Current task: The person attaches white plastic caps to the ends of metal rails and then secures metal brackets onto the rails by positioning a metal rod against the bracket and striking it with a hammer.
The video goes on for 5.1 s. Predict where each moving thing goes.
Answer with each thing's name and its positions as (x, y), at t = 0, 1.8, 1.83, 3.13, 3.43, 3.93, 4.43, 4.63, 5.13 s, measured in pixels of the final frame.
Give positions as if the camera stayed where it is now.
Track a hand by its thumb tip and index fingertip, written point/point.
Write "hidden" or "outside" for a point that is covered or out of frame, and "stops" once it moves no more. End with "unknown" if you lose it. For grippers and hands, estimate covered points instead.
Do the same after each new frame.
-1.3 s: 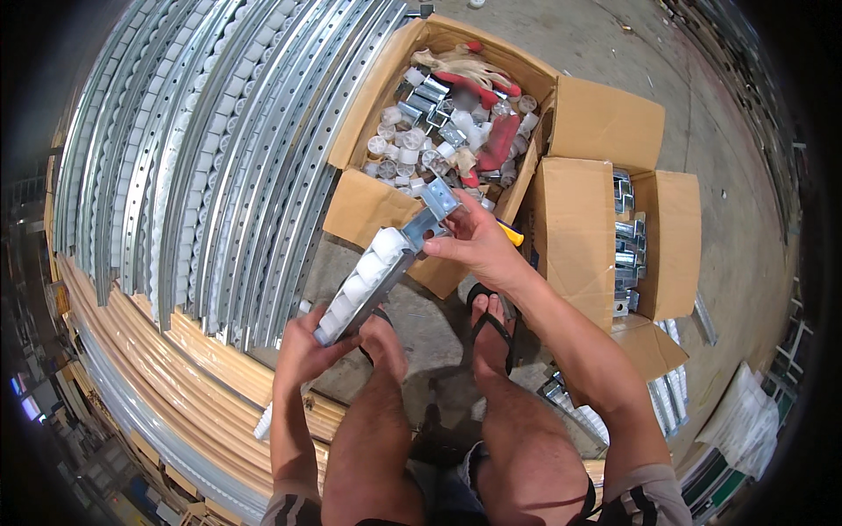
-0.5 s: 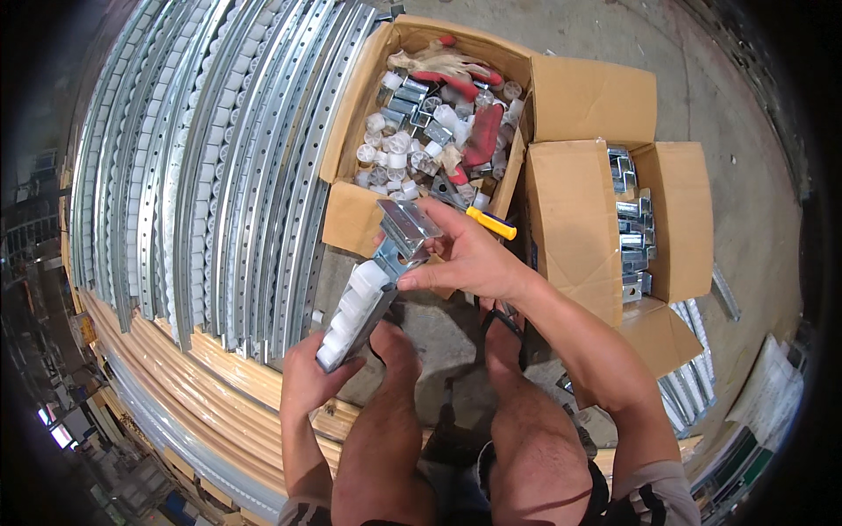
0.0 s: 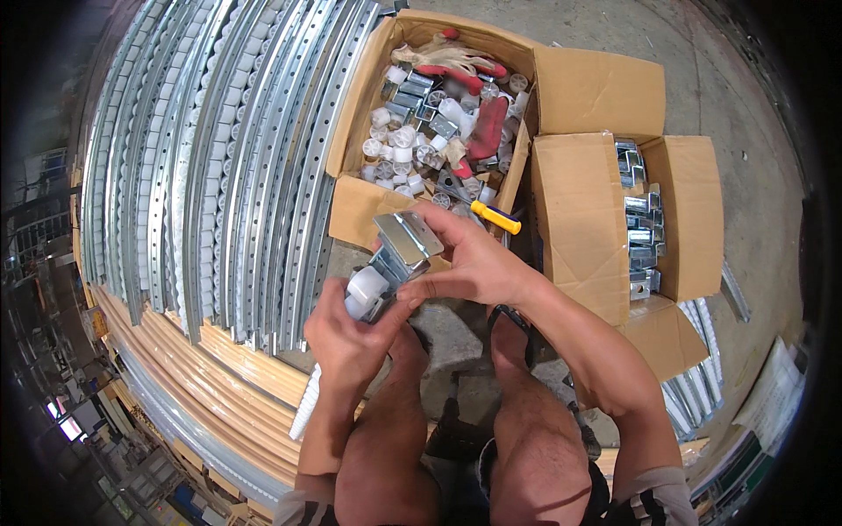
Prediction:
metal rail with white rollers: (358, 305) (308, 363) (306, 363) (311, 362) (312, 361) (315, 361) (316, 365) (314, 364) (343, 351)
galvanized metal end bracket: (405, 246) (389, 216) (389, 215) (398, 215) (399, 217) (402, 219) (400, 226) (399, 226) (408, 226)
hammer with grey metal handle: hidden (508, 188) (516, 188) (508, 189) (514, 196) (525, 205) (510, 240) (503, 250) (533, 220)
left hand: (410, 300)/(360, 296) (392, 263)/(357, 269) (394, 263)/(357, 270) (405, 265)/(361, 274) (401, 266)/(360, 274) (402, 268)/(364, 274) (398, 269)/(361, 274) (401, 268)/(361, 273) (400, 279)/(379, 275)
right hand: (402, 302)/(381, 224) (522, 222)/(517, 202) (526, 221)/(520, 203) (580, 307)/(565, 259) (577, 313)/(561, 268) (586, 315)/(575, 268) (584, 317)/(571, 270) (590, 306)/(581, 258) (562, 300)/(544, 292)

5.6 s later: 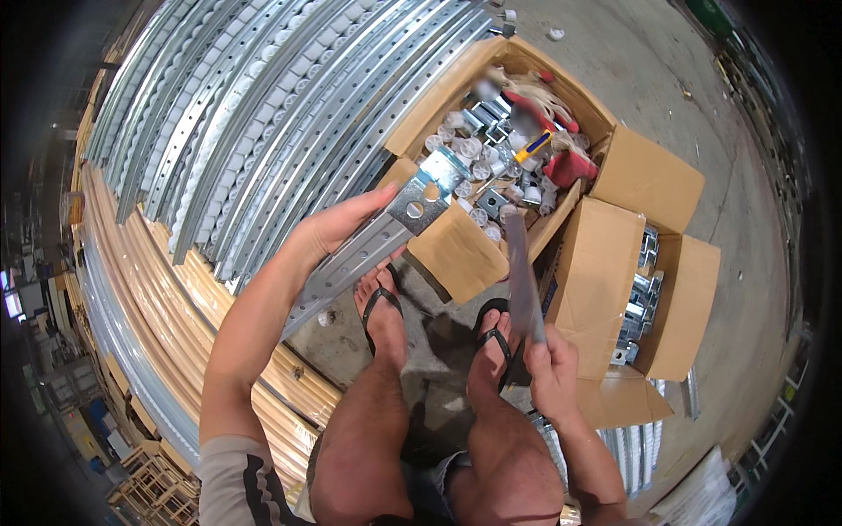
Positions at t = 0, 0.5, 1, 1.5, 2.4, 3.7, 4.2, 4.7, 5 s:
metal rail with white rollers: (335, 274) (335, 272) (330, 279) (341, 280) (349, 310) (432, 271) (305, 326) (339, 317) (335, 315)
galvanized metal end bracket: (429, 188) (430, 190) (432, 188) (446, 197) (464, 217) (480, 246) (491, 233) (515, 219) (555, 204)
hammer with grey metal handle: (525, 300) (466, 306) (466, 305) (566, 238) (554, 242) (585, 266) (608, 270) (603, 274) (611, 277)
left hand: (393, 178)/(413, 223) (393, 181)/(414, 232) (394, 185)/(411, 229) (425, 218)/(406, 241) (452, 257)/(413, 251) (467, 291)/(427, 273) (483, 250)/(436, 271) (507, 228)/(496, 234) (554, 238)/(513, 238)
right hand: (529, 343)/(528, 354) (488, 331)/(503, 336) (475, 333)/(497, 333) (569, 293)/(567, 317) (564, 281)/(552, 308) (581, 291)/(574, 324) (613, 285)/(598, 305) (604, 285)/(588, 303) (614, 282)/(595, 297)

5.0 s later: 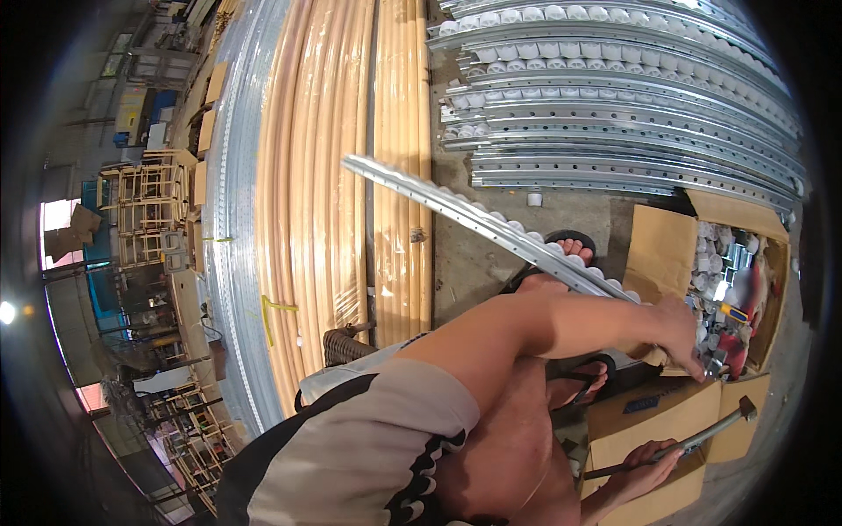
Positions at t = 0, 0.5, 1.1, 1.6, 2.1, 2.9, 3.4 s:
metal rail with white rollers: (507, 233) (561, 181) (618, 227) (646, 212) stops
galvanized metal end bracket: (712, 364) (703, 382) (699, 358) (736, 349) (726, 346) stops
hammer with grey metal handle: (687, 443) (679, 459) (686, 447) (693, 424) stops
left hand: (692, 382)/(669, 344) (682, 395)/(671, 345) (665, 355)/(674, 316) (700, 328)/(704, 297) (695, 329)/(705, 297) (695, 339)/(704, 309) (694, 349)/(718, 306)
right hand: (685, 448)/(667, 441) (679, 465)/(663, 456) (670, 458)/(651, 462) (678, 431)/(662, 441) (688, 441)/(666, 443) (692, 449)/(667, 455) (693, 442)/(666, 449)

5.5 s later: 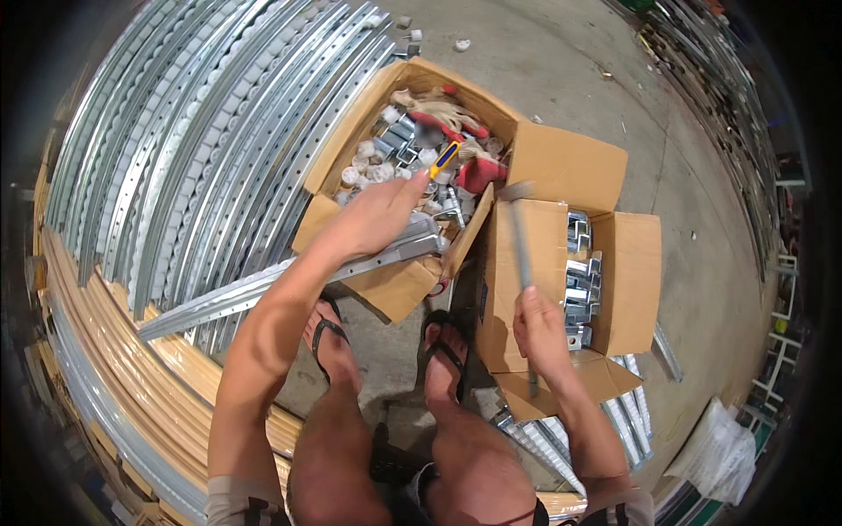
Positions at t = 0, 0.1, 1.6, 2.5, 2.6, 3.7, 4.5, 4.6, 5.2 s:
metal rail with white rollers: (279, 281) (278, 283) (297, 304) (278, 306) (276, 307) (277, 305) (293, 297) (292, 298) (330, 272)
galvanized metal end bracket: (438, 226) (440, 228) (442, 233) (434, 230) (434, 230) (438, 223) (429, 222) (430, 223) (422, 217)
hammer with grey metal handle: (524, 270) (530, 265) (515, 291) (513, 265) (505, 232) (499, 248) (487, 262) (487, 264) (512, 249)
left hand: (420, 173)/(408, 203) (421, 171)/(406, 202) (441, 251)/(399, 230) (423, 245)/(394, 233) (423, 248)/(398, 231) (428, 258)/(406, 243) (408, 255)/(391, 221) (410, 255)/(391, 222) (355, 282)/(327, 244)
right hand: (510, 298)/(502, 327) (515, 294)/(506, 321) (521, 303)/(510, 330) (497, 269)/(502, 294) (483, 241)/(494, 265) (495, 255)/(494, 283) (487, 268)/(486, 295) (487, 269)/(486, 296) (514, 254)/(504, 282)

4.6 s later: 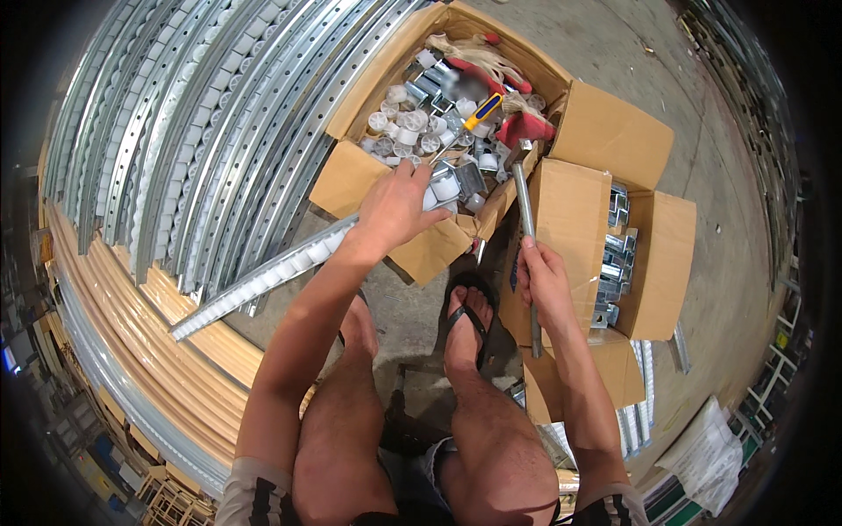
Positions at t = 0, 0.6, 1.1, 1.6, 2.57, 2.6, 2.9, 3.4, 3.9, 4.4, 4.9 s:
metal rail with white rollers: (309, 254) (353, 226) (327, 231) (329, 227) (325, 226) (325, 225) (325, 225) (329, 225) (330, 224) (331, 243) (342, 263)
galvanized metal end bracket: (467, 179) (459, 172) (455, 164) (447, 159) (445, 153) (448, 153) (445, 149) (445, 144) (450, 142) (463, 161) (462, 193)
hammer with grey metal handle: (528, 229) (555, 216) (527, 234) (516, 234) (420, 268) (417, 267) (417, 265) (403, 270) (412, 269) (480, 240) (547, 241)
left hand: (443, 212)/(423, 174) (381, 238)/(351, 195) (346, 250)/(316, 234) (341, 244)/(320, 233) (334, 257)/(318, 226) (334, 257)/(318, 225) (331, 253)/(318, 225) (328, 251)/(320, 230) (331, 250)/(320, 226) (345, 256)/(324, 234) (268, 309)/(304, 308)
right hand: (527, 235)/(523, 264) (557, 222)/(543, 251) (530, 236)/(520, 265) (514, 238)/(508, 263) (435, 288)/(455, 290) (431, 288)/(451, 289) (430, 283)/(447, 284) (420, 281)/(438, 284) (427, 284)/(444, 287) (481, 264)/(477, 277) (544, 247)/(527, 266)

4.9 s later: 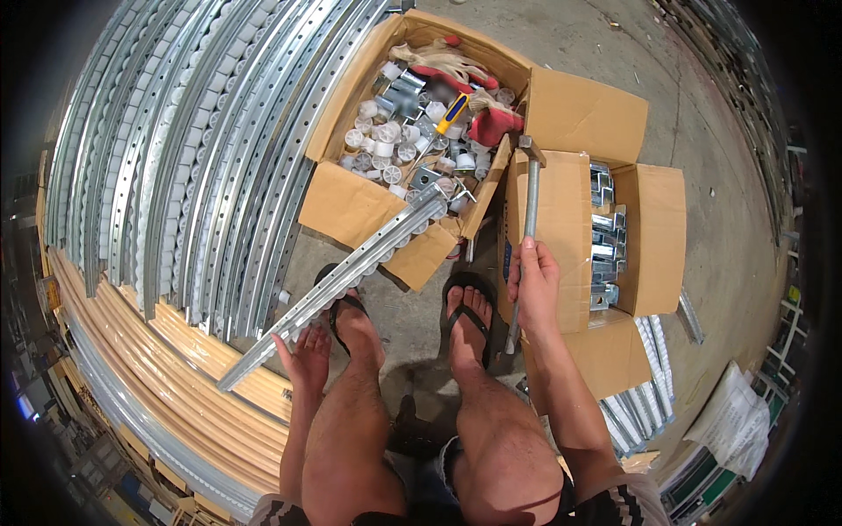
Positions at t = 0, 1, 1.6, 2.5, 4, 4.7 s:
metal rail with white rollers: (339, 279) (67, 335) (333, 245) (318, 278) (333, 268) (314, 284)
galvanized metal end bracket: (447, 196) (264, 340) (169, 384) (203, 394) (201, 386) (207, 384)
hammer with grey metal handle: (530, 230) (467, 224) (473, 247) stops
galvanized metal end bracket: hidden hidden (598, 191) (554, 170) (451, 158) (436, 188)
right hand: (530, 237)/(516, 258) (466, 247)/(476, 245) (601, 207)/(608, 206) (539, 163)/(543, 159) (471, 131)/(468, 143) (438, 160)/(447, 168)

